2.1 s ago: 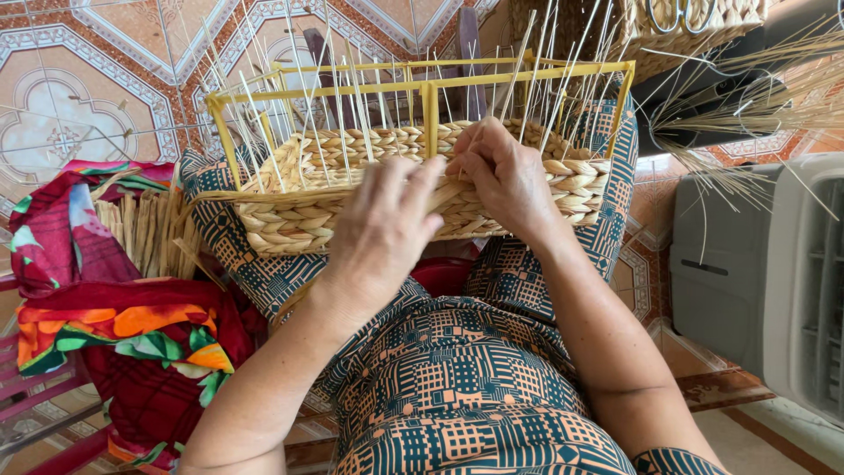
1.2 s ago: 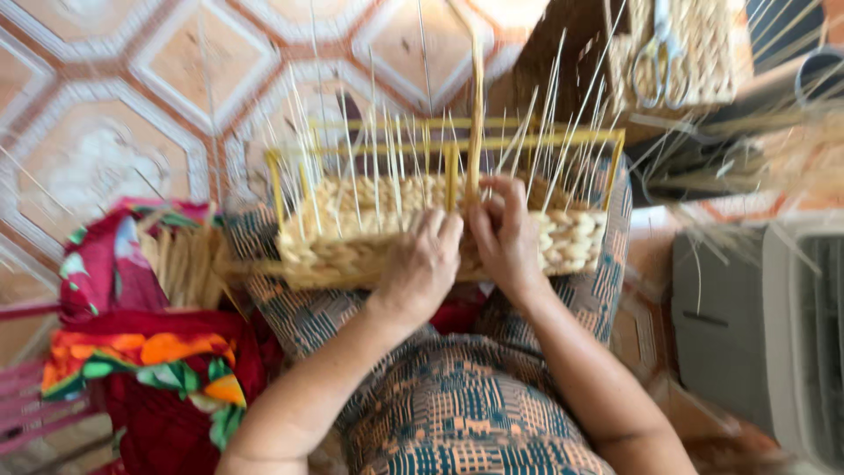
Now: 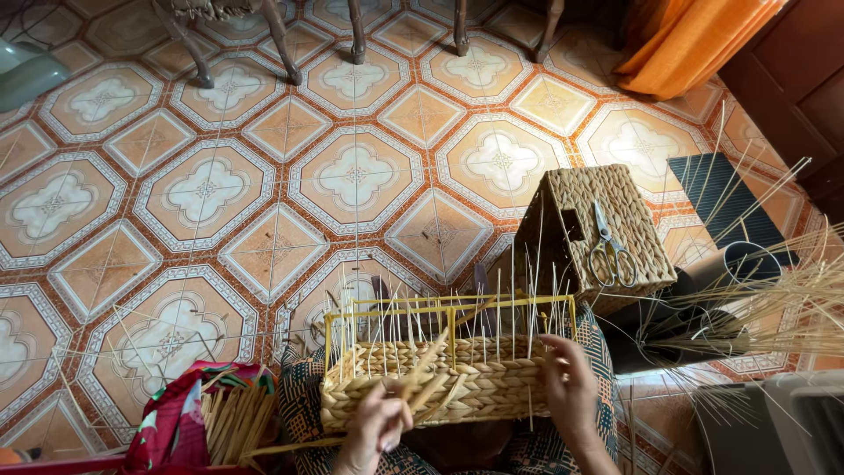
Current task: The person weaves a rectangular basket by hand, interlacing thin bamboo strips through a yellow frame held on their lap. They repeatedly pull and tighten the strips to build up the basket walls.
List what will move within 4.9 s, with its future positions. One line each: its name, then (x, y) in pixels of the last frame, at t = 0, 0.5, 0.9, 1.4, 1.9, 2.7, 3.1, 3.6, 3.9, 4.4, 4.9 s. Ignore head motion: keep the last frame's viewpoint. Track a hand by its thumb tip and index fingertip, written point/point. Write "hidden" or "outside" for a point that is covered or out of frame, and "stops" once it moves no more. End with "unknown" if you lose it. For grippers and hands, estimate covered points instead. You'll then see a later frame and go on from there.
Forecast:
rectangular woven basket with yellow frame: (446, 367) (449, 364) (450, 363) (454, 363) (451, 359) (452, 345) (459, 343) stops
left hand: (401, 400)/(408, 393) (313, 398)/(321, 388) (309, 403)/(326, 395) (314, 452)/(315, 438) (376, 454)/(387, 426) (471, 398)/(458, 355) (427, 367)/(422, 362) (441, 354)/(444, 346) (428, 337)/(443, 340) (402, 388)/(386, 385) (192, 435)/(180, 429)
right hand: (543, 355)/(537, 342) (572, 344)/(566, 330) (579, 339)/(565, 334) (580, 337)/(569, 330) (577, 334)/(568, 329) (548, 335)/(539, 334) (458, 364)/(450, 342) (454, 352)/(453, 343) (454, 348)/(451, 339) (445, 354)/(451, 348) (455, 351)/(453, 342)

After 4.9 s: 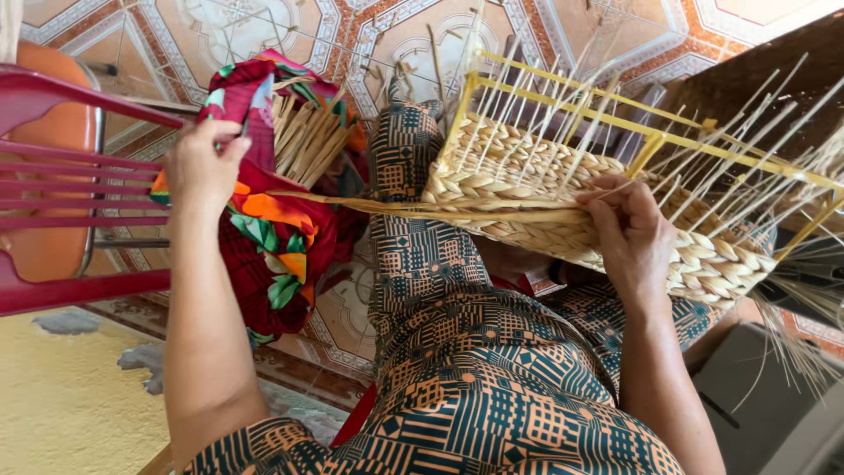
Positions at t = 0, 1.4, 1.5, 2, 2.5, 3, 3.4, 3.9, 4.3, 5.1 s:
long dried tan weaving strand: hidden (442, 175) (436, 190) (413, 167) (427, 168) (431, 155) (421, 169) (409, 169) (400, 201) (397, 166)
left hand: (262, 140)/(250, 127) (539, 233)/(554, 205) (562, 241)/(576, 215) (522, 197)/(524, 180) (572, 210)/(570, 199) (565, 210)/(559, 199) (531, 215)/(546, 187) (564, 195)/(551, 179) (579, 216)/(585, 202) (513, 195)/(515, 171)
right hand: (595, 198)/(601, 186) (612, 239)/(613, 233) (594, 238)/(592, 227) (589, 202)/(598, 201) (591, 232)/(601, 231) (599, 218)/(605, 216) (600, 184)/(603, 185) (561, 191)/(572, 186) (567, 190)/(567, 181) (534, 193)/(538, 183)

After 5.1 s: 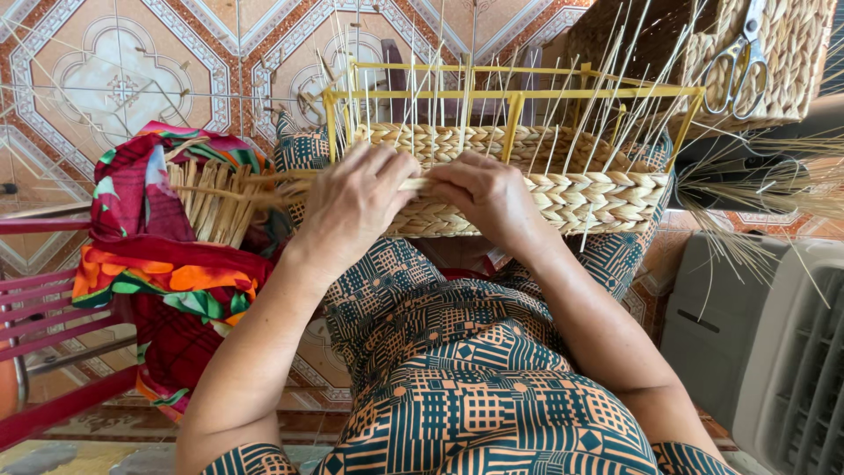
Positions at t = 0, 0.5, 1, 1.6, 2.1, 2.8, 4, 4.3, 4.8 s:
long dried tan weaving strand: (290, 199) (317, 172) (279, 210) (282, 193) (277, 204) (271, 216) hidden hidden hidden
left hand: (414, 191)/(404, 168) (429, 129)/(433, 132) (404, 181)/(390, 151) (382, 190)/(394, 173) (410, 156)/(415, 154) (376, 204)/(362, 176) (352, 152)/(376, 149) (359, 207)/(341, 161) (350, 204)/(336, 190)
right hand: (433, 183)/(434, 172) (455, 166)/(456, 155) (435, 172)/(429, 164) (430, 172)/(432, 157) (431, 165)/(432, 156) (417, 163)/(422, 155) (403, 159)/(403, 149) (393, 167)/(391, 158) (395, 167)/(400, 159)

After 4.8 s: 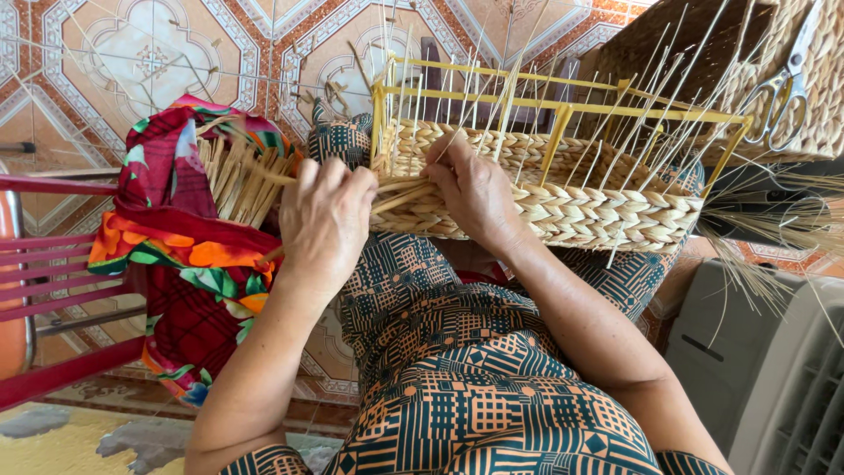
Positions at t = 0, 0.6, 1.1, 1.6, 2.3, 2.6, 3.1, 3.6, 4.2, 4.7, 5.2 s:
left hand: (383, 196)/(371, 181) (388, 172)/(365, 164) (420, 172)/(420, 165) (368, 186)/(342, 172) (347, 190)/(328, 171) (393, 181)/(381, 159) (374, 136)/(374, 128) (377, 176)/(345, 120) (374, 218)/(370, 172) (347, 153)/(345, 149) (369, 136)/(382, 119)
right hand: (432, 164)/(438, 156) (414, 171)/(415, 162) (428, 155)/(425, 154) (416, 157)/(421, 149) (399, 169)/(400, 160) (408, 162)/(411, 148) (415, 160)/(415, 147) (398, 168)/(392, 161) (404, 154)/(410, 139) (390, 159)/(392, 146) (389, 146)/(393, 147)

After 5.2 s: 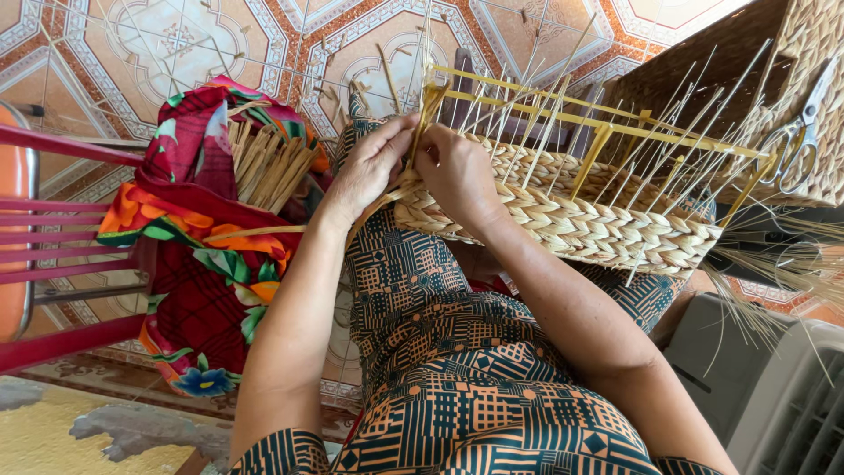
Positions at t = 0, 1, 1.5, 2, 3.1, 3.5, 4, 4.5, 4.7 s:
left hand: (408, 136)/(421, 121) (399, 193)/(395, 179) (380, 167)/(387, 167) (405, 152)/(402, 141) (411, 172)/(416, 166) (416, 173)/(412, 165) (409, 176)/(414, 147) (423, 167)/(426, 156) (417, 164)/(417, 153)
right hand: (424, 148)/(427, 150) (382, 155)/(406, 144) (375, 135)/(394, 134) (422, 148)/(410, 136) (417, 153)/(432, 123) (425, 174)/(428, 158) (475, 224)/(463, 208) (468, 257)/(447, 247) (455, 175)/(450, 153)

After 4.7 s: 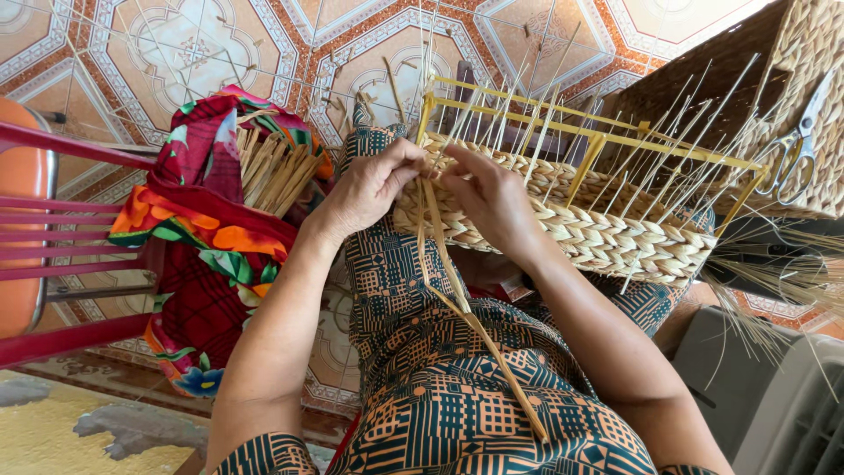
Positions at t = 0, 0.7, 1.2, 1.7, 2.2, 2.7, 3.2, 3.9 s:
long dried pale weaving strand: hidden hidden hidden hidden (362, 154) (603, 291) (516, 195) (565, 260)
left hand: (416, 169)/(416, 159) (431, 159)/(440, 157) (263, 139)/(265, 129) (245, 161)/(244, 157) (342, 165)/(341, 162) (467, 197)/(468, 189) (429, 169)/(424, 162) (421, 174)/(416, 165)
right hand: (452, 181)/(448, 159) (473, 194)/(486, 187) (549, 213)/(541, 207) (450, 287)/(436, 277) (472, 232)/(466, 200) (759, 249)/(752, 245) (547, 219)/(552, 210) (439, 177)/(443, 164)

